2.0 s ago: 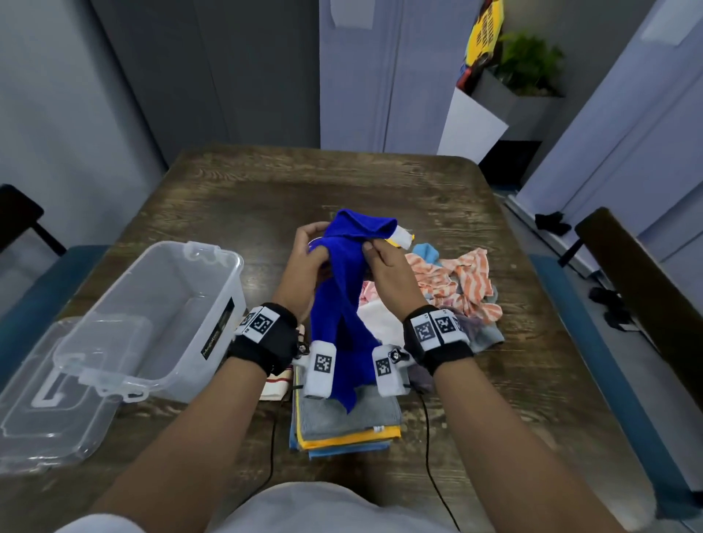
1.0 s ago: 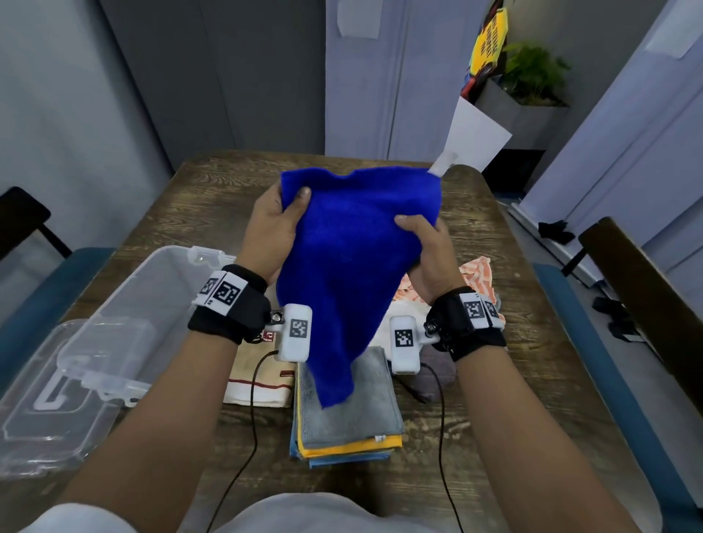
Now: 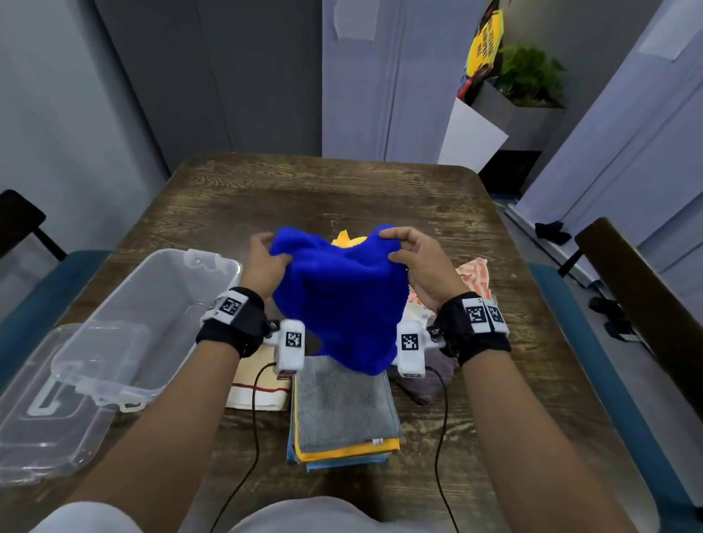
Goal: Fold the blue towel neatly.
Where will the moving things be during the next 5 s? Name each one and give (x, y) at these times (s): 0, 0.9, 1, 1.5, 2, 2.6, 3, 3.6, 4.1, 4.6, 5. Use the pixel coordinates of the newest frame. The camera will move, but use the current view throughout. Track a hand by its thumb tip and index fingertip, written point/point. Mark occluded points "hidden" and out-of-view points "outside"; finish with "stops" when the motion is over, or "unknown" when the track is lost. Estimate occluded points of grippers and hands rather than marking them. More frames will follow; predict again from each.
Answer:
blue towel: (343, 295) (324, 291) (317, 285) (316, 271) (365, 313) (358, 309) (356, 315) (315, 259) (334, 268) (300, 289) (326, 283)
left hand: (290, 259)/(274, 238) (305, 167)/(300, 159) (297, 159)/(294, 155) (305, 140)/(298, 135) (367, 258)/(377, 235) (345, 247)/(350, 251) (342, 242)/(348, 244) (266, 181)/(273, 182) (237, 211)/(241, 210) (301, 227)/(305, 226) (276, 201)/(281, 201)
right hand: (390, 262)/(380, 239) (356, 346)/(357, 332) (349, 345)/(351, 331) (382, 339)/(373, 336) (398, 299)/(400, 316) (384, 281)/(384, 271) (385, 286)/(377, 274) (377, 280)/(381, 286) (432, 241)/(440, 221) (346, 298)/(352, 292) (359, 294)/(351, 288)

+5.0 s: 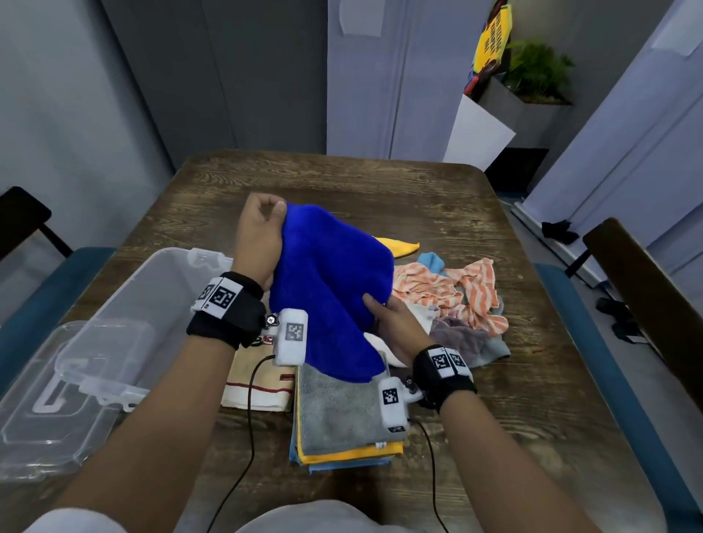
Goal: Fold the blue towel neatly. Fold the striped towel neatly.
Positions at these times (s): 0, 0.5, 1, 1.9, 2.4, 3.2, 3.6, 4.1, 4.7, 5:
blue towel: (330, 286) (368, 307) (355, 290) (352, 286) (340, 319) (230, 436) (220, 452) (225, 452) (239, 447) (239, 447)
white towel with pale stripes: (390, 335) (390, 335) (390, 335) (390, 335) (390, 335) (390, 335) (390, 335) (390, 335) (390, 335) (369, 300)
left hand: (280, 202)/(284, 202) (317, 301)/(302, 268) (303, 289)/(311, 262) (293, 255)/(294, 258) (285, 279)/(284, 292) (173, 416)/(169, 424) (178, 416)/(166, 428) (225, 454)/(215, 425) (258, 385)/(259, 377) (318, 339)/(328, 329)
right hand: (363, 297)/(355, 290) (399, 258)/(390, 270) (396, 275)/(396, 253) (417, 257)/(412, 258) (403, 281)/(402, 280) (278, 389)/(279, 376) (275, 433)/(271, 395) (269, 457)/(251, 439) (285, 392)/(279, 389) (360, 345)/(352, 337)

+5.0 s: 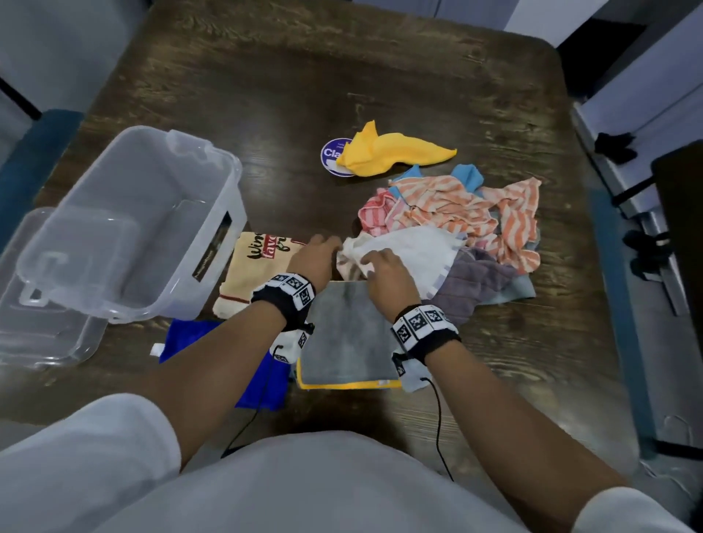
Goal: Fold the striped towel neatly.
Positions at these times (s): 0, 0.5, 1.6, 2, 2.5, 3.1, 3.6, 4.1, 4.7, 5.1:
white towel with pale stripes: (404, 254) (403, 253) (426, 157) (460, 140) (415, 163) (405, 95) (392, 171) (366, 188) (419, 175) (424, 176)
left hand: (325, 262)/(337, 250) (347, 255)/(351, 252) (362, 38)/(359, 76) (474, 151)/(475, 69) outside/(485, 31) outside outside/(282, 1) (435, 22)/(425, 18) (339, 108)/(362, 107) (254, 116)/(272, 113)
right hand: (373, 275)/(364, 264) (422, 273)/(464, 256) (533, 83)/(550, 22) (574, 4)/outside (405, 196)/(372, 232) (509, 166)/(492, 146) (561, 119)/(560, 115) (433, 122)/(443, 51) outside outside

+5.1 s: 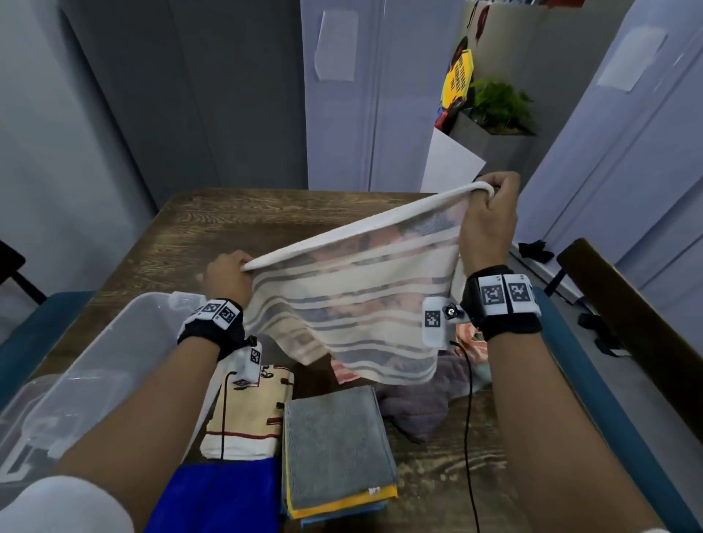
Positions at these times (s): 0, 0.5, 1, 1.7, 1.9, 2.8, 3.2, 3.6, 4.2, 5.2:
white towel with pale stripes: (360, 291) (338, 308) (337, 276) (348, 367) (347, 355) (346, 389) (359, 386) (355, 383) (333, 374) (325, 317)
left hand: (241, 272)/(254, 268) (204, 269)/(214, 259) (187, 242)/(198, 225) (228, 376)/(227, 383) (227, 345)/(231, 334) (230, 408)/(213, 376) (299, 363)/(290, 349) (321, 376)/(319, 374) (332, 372)/(332, 373) (294, 249)/(296, 250)
right hand: (486, 192)/(481, 182) (450, 258)/(445, 254) (476, 231)/(464, 226) (453, 397)/(454, 389) (455, 347)/(454, 337) (450, 404)/(450, 392) (452, 411)/(450, 424) (448, 405)/(446, 409) (342, 372)/(339, 368) (342, 380)/(351, 371)

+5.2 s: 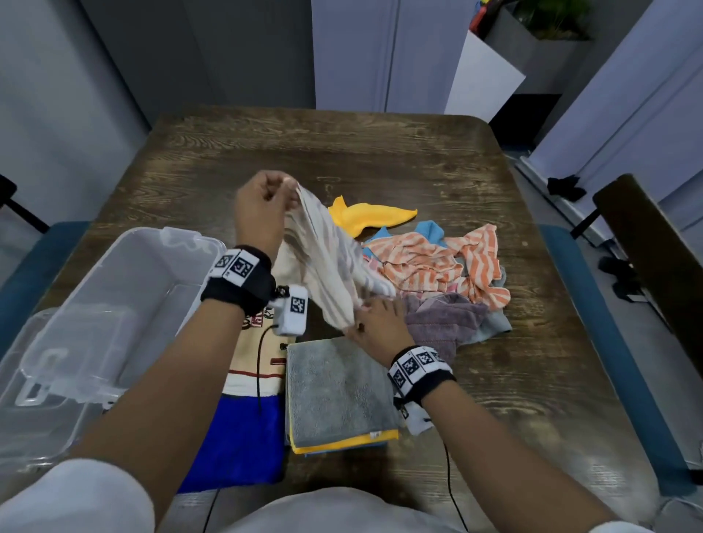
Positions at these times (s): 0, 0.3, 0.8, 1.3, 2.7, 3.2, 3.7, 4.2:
white towel with pale stripes: (327, 262) (314, 240) (301, 200) (302, 184) (316, 221) (329, 284) (300, 183) (297, 197)
left hand: (290, 182)/(293, 184) (299, 148)/(301, 149) (296, 103)/(294, 106) (265, 55)/(267, 58) (187, 97)/(195, 126) (352, 184)/(339, 188) outside (247, 5)/(240, 23)
right hand: (345, 328)/(356, 317) (321, 307)/(319, 298) (293, 236)/(288, 218) (311, 271)/(312, 265) (421, 124)/(436, 122) (375, 158)/(363, 187) (378, 280)/(366, 286) (371, 306)/(372, 319)

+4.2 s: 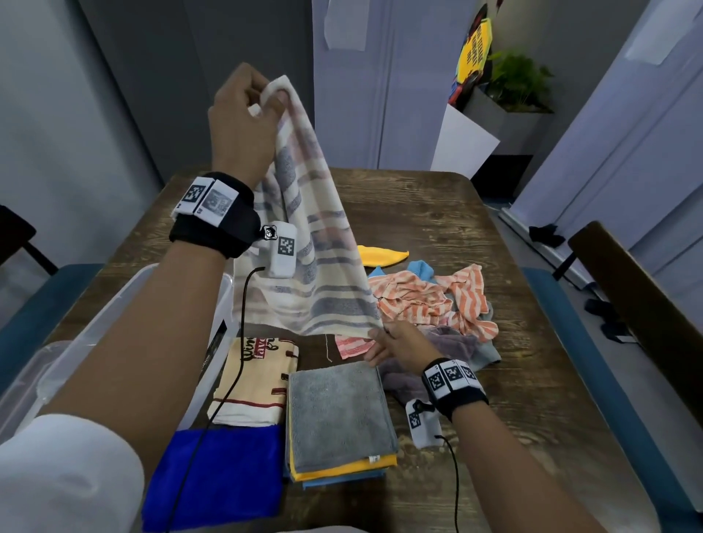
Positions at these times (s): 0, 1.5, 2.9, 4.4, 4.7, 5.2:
white towel with pale stripes: (308, 231) (317, 235) (330, 231) (365, 316) (364, 306) (352, 251)
left hand: (280, 93)/(273, 104) (300, 113)/(298, 119) (250, 117)/(248, 121) (373, 275)/(377, 272) (360, 256)/(366, 253) (310, 173)/(324, 186)
right hand: (369, 330)/(370, 343) (381, 324)/(376, 313) (435, 285)/(435, 287) (391, 272)/(387, 269) (392, 269)/(392, 265) (406, 241)/(401, 231)

